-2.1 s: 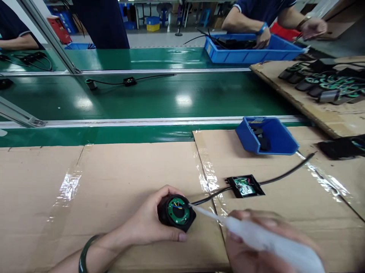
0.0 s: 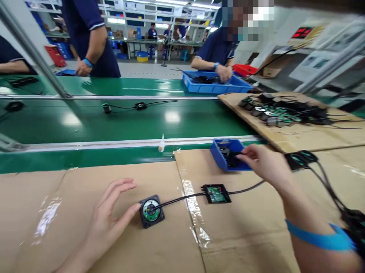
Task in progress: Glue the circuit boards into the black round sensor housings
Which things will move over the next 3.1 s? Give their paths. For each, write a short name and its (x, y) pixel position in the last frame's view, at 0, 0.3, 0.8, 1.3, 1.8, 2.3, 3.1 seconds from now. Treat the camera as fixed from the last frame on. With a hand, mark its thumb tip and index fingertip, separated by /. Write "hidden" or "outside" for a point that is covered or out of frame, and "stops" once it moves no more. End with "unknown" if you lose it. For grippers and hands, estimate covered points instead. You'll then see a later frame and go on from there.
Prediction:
black round sensor housing with cable and circuit box: (151, 211) (151, 211) (155, 209) (154, 209) (154, 209) (155, 208) (157, 220)
black foam ring: (240, 155) (157, 214) (145, 204) (152, 208) (153, 209) (154, 207) (158, 225)
left hand: (134, 202)/(135, 187) (159, 228)/(169, 207) (147, 216)/(153, 201) (151, 219)/(158, 204) (150, 220)/(158, 210) (161, 224)/(159, 209) (161, 234)/(161, 206)
right hand: (231, 154)/(237, 158) (173, 200)/(175, 199) (167, 201)/(166, 205) (168, 201)/(163, 203) (170, 201)/(164, 203) (171, 200)/(164, 203) (164, 223)/(156, 198)

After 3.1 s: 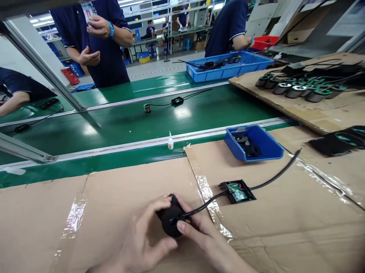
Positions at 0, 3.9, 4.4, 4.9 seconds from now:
black round sensor housing with cable and circuit box: (172, 216) (160, 235) (166, 226) (162, 234)
black foam ring: (172, 221) (157, 233) (164, 227) (159, 233)
left hand: (175, 229)/(173, 202) (160, 219)/(171, 222) (161, 216)/(172, 220) (160, 219)/(171, 221)
right hand: (178, 219)/(169, 195) (132, 131)/(136, 126) (237, 139)/(238, 135) (235, 134)/(238, 132)

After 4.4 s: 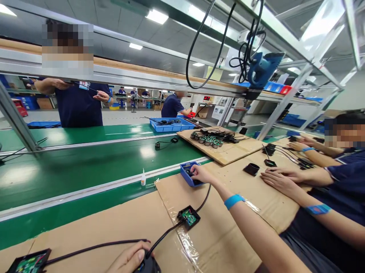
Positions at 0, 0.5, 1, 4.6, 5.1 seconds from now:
black round sensor housing with cable and circuit box: (148, 266) outside outside hidden hidden
black foam ring: hidden (190, 170) (145, 177) outside outside
red utility knife: hidden hidden hidden (74, 188) outside
right hand: (189, 172)/(189, 170) (188, 169)/(189, 168) (154, 173)/(154, 169) (87, 186)/(91, 190) outside

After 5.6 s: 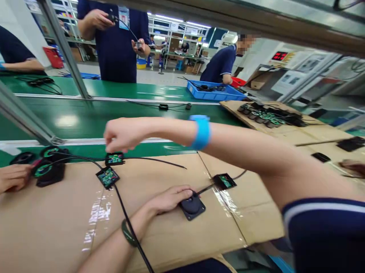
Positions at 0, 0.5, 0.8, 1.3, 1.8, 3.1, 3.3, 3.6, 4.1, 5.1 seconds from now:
black round sensor housing with cable and circuit box: (192, 206) (217, 202) (219, 194) (225, 187) (227, 194) (231, 191) (232, 194) (233, 195) (237, 201) (229, 188)
black foam ring: (192, 204) (220, 203) (222, 194) (227, 186) (230, 194) (233, 190) (235, 194) (237, 196) (241, 201) (232, 189)
left hand: (198, 194)/(197, 197) (210, 201)/(207, 201) (210, 194)/(207, 197) (215, 192)/(214, 196) (214, 188)/(213, 200) (218, 191)/(216, 199) (216, 189)/(219, 196) unknown
right hand: (108, 151)/(113, 155) (216, 207)/(205, 203) (226, 225)/(224, 223) (220, 197)/(202, 190) (219, 198)/(202, 196) (220, 196)/(205, 196) (222, 197)/(208, 200) (227, 199)/(211, 198) (227, 203)/(209, 198) (224, 201)/(209, 188)

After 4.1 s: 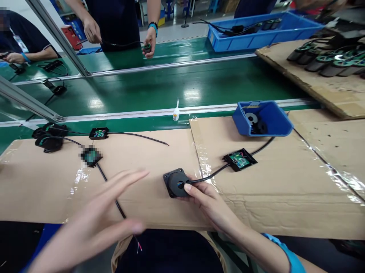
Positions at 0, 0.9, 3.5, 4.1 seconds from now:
black round sensor housing with cable and circuit box: (177, 184) (174, 169) (13, 182) outside
black foam ring: (179, 184) (174, 169) (9, 181) outside
left hand: (146, 210)/(145, 177) (181, 173)/(186, 174) (26, 178)/(25, 168) (74, 208)/(87, 206)
right hand: (185, 184)/(175, 176) (182, 181)/(178, 167) (90, 216)/(96, 199) (113, 204)/(119, 201)

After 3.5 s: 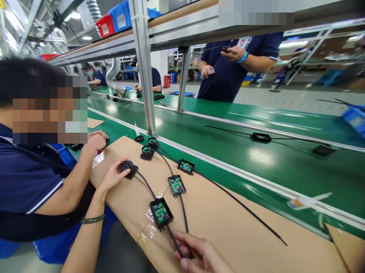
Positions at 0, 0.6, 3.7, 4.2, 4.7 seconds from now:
left hand: (131, 169)/(129, 158) (170, 241)/(187, 253) outside unknown
right hand: (176, 263)/(168, 233) (192, 264)/(196, 265) unknown

